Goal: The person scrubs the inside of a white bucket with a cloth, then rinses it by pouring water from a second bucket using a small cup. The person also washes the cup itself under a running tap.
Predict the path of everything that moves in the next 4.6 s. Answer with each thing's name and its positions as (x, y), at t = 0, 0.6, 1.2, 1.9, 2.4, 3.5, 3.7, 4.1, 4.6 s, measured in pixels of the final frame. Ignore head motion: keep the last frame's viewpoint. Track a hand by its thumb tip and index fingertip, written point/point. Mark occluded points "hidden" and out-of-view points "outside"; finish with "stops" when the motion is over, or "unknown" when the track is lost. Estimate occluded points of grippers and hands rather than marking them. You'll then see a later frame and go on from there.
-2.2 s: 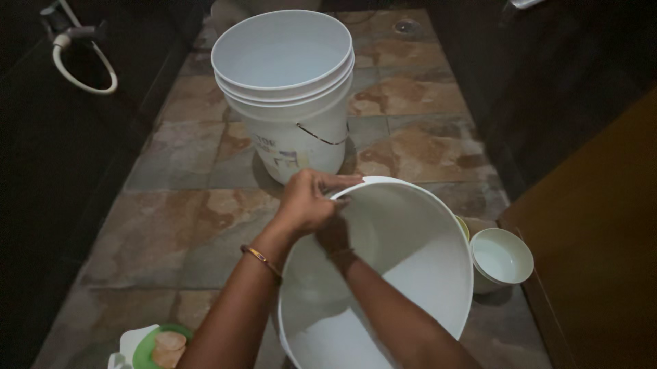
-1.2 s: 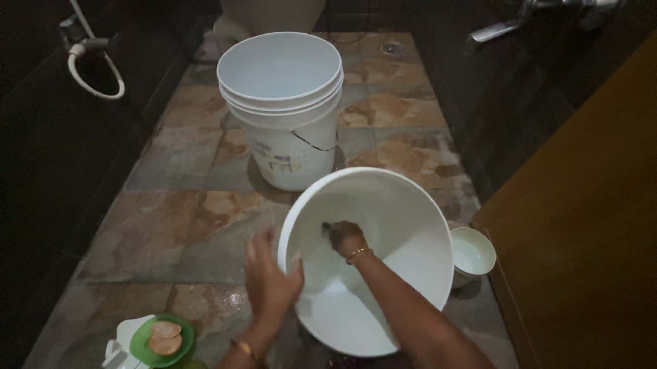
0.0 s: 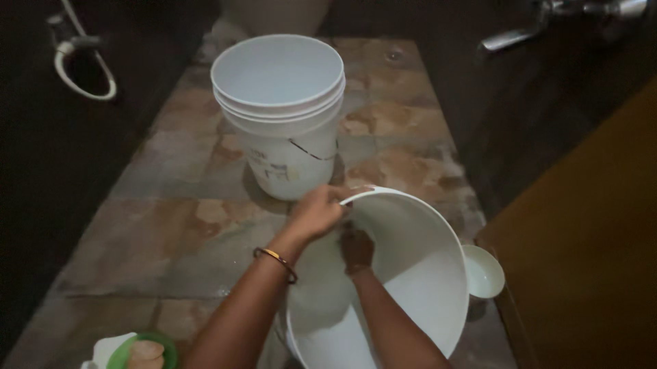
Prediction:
white plastic bucket: (376, 284) (386, 284) (369, 276) (371, 277) (370, 295) (389, 295) (390, 294) (389, 287) (391, 293)
small dark scrubbing cloth: (348, 228) (314, 254) (319, 224) (329, 223) (326, 237) (351, 275) (349, 277) (334, 335) (333, 295)
left hand: (347, 212)/(356, 199) (356, 210)/(360, 202) (334, 203)/(348, 187) (317, 211)/(327, 195) (305, 241)/(327, 204) (313, 244)/(320, 226) (325, 236)/(329, 224) (326, 230)/(330, 214) (328, 233)/(332, 216)
right hand: (345, 234)/(345, 237) (313, 258)/(311, 247) (318, 231)/(317, 233) (329, 228)/(331, 229) (326, 245)/(322, 236) (345, 274)/(346, 278) (354, 283)/(352, 279) (342, 338)/(339, 337) (341, 304)/(337, 302)

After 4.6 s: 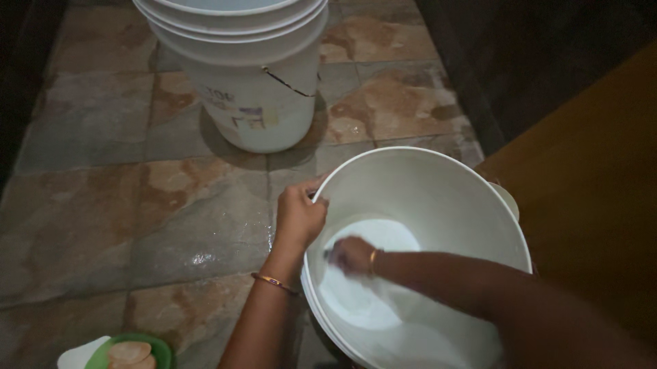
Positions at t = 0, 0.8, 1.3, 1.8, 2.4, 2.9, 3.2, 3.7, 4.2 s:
white plastic bucket: (416, 261) (416, 260) (420, 260) (424, 258) (415, 246) (414, 247) (417, 251) (418, 248) (423, 252)
small dark scrubbing cloth: (331, 256) (343, 308) (350, 253) (364, 221) (345, 289) (339, 295) (341, 215) (345, 231) (363, 286)
left hand: (327, 197)/(330, 174) (326, 198)/(328, 175) (331, 196)/(333, 172) (332, 196)/(332, 171) (315, 207)/(311, 179) (314, 208)/(311, 180) (315, 211)/(313, 183) (315, 214)/(311, 183) (323, 212)/(321, 185)
right hand: (341, 266)/(336, 264) (348, 308)/(347, 310) (361, 261)/(359, 260) (369, 229)/(363, 226) (355, 287)/(350, 290) (346, 294)/(347, 294) (346, 224)/(341, 220) (354, 238)/(345, 236) (369, 291)/(365, 290)

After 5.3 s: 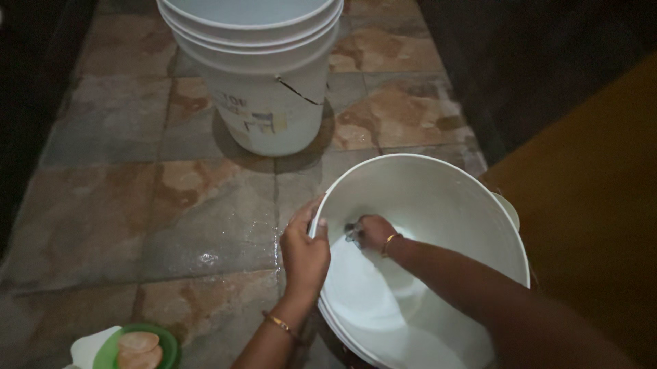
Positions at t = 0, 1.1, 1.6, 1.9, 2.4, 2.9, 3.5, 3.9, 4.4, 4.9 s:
white plastic bucket: (421, 264) (421, 261) (414, 255) (421, 256) (424, 260) (423, 262) (413, 260) (391, 254) (376, 265) (377, 254)
small dark scrubbing cloth: (352, 233) (356, 269) (377, 286) (382, 227) (359, 231) (344, 280) (342, 258) hidden hidden hidden
left hand: (322, 221)/(320, 197) (323, 224)/(321, 196) (321, 219)/(317, 192) (324, 223)/(322, 195) (327, 224)/(323, 196) (326, 226)/(322, 197) (333, 192)/(329, 161) (319, 188)/(318, 174) (294, 229)/(295, 208) (295, 228)/(293, 208)
right hand: (357, 241)/(352, 235) (370, 275)/(359, 275) (386, 285)/(381, 290) (387, 234)/(381, 235) (367, 238)/(362, 238) (360, 287)/(350, 288) (351, 262)/(347, 261) (343, 254)/(345, 253) (314, 282)/(314, 279) (338, 231)/(336, 231)

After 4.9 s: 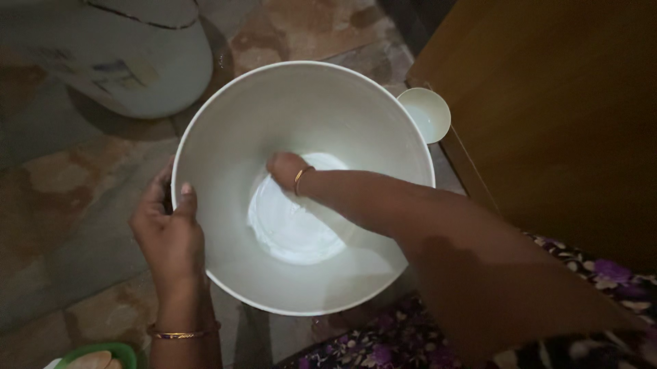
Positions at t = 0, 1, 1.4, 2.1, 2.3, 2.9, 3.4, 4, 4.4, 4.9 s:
white plastic bucket: (303, 189) (309, 178) (317, 180) (317, 184) (315, 184) (328, 168) (337, 183) stops
small dark scrubbing cloth: hidden (276, 222) (288, 162) (284, 174) (297, 256) (266, 165) (291, 176) (273, 230) (303, 147) (267, 217)
left hand: (190, 190)/(181, 166) (195, 180)/(186, 157) (193, 180)/(185, 151) (192, 181)/(181, 156) (187, 181)/(176, 157) (234, 209)/(185, 176) (216, 172)/(202, 146) (215, 170)/(203, 145) stops
right hand: (278, 172)/(277, 172) (288, 223)/(283, 225) (293, 170)/(293, 170) (295, 178)/(290, 180) (304, 249)/(306, 248) (274, 172)/(267, 175) (300, 180)/(294, 181) (292, 223)/(278, 232) (313, 170)/(303, 157) (295, 230)/(269, 228)

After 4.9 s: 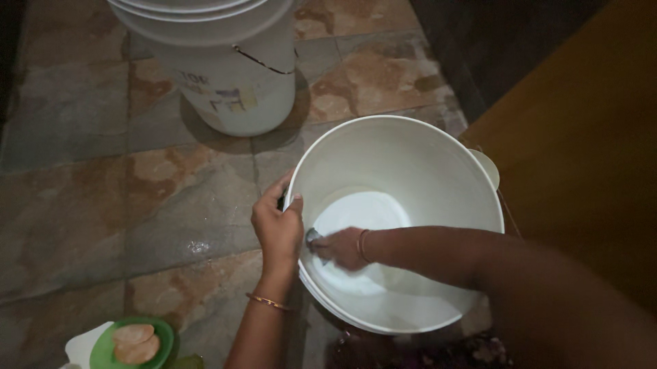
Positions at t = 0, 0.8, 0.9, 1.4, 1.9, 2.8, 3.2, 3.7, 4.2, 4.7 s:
white plastic bucket: (394, 224) (375, 214) (377, 214) (383, 213) (376, 223) (357, 222) (362, 218) (358, 254) (371, 244) (392, 243)
small dark scrubbing cloth: (313, 241) (302, 238) (301, 237) (310, 197) (301, 218) (299, 195) (319, 178) (317, 194) (316, 212) (314, 231)
left hand: (298, 194)/(293, 173) (281, 197)/(259, 168) (275, 194)/(269, 171) (282, 187)/(278, 168) (288, 163)/(282, 142) (255, 189)/(250, 169) (261, 184)/(251, 161) (328, 183)/(347, 146) (364, 161)/(388, 128) (380, 175)/(411, 144)
right hand: (336, 259)/(313, 251) (336, 259)/(303, 251) (329, 253)/(301, 244) (312, 243)/(308, 213) (320, 237)/(308, 221) (312, 213)/(301, 203) (327, 198)/(317, 184) (319, 219)/(311, 179) (341, 273)/(318, 266) (336, 224)/(329, 207)

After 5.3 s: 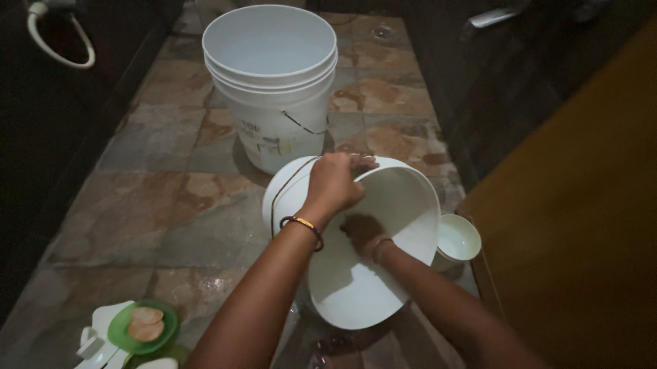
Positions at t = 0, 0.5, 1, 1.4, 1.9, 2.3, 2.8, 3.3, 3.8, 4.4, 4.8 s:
white plastic bucket: (354, 238) (353, 234) (356, 225) (354, 224) (358, 223) (365, 258) (376, 255) (381, 262) (390, 266) (391, 257) (386, 247)
small dark scrubbing cloth: (346, 224) (333, 237) (318, 251) (306, 264) (319, 268) (365, 306) (318, 270) hidden hidden hidden (336, 284)
left hand: (354, 181)/(376, 163) (350, 174)/(369, 156) (359, 170)/(377, 149) (342, 163)/(359, 143) (322, 170)/(335, 137) (348, 184)/(366, 161) (364, 192)/(389, 167) (358, 198)/(392, 178) (376, 204)/(393, 189) (380, 198)/(409, 174) (383, 182)/(403, 165)
right hand: (346, 233)/(346, 229) (293, 272)/(284, 266) (359, 208)/(355, 191) (301, 281)/(290, 259) (317, 271)/(316, 266) (388, 317)/(379, 311) (322, 263)/(321, 254) (309, 207)/(317, 194) (337, 240)/(337, 220) (336, 216)/(336, 194) (330, 291)/(326, 270)

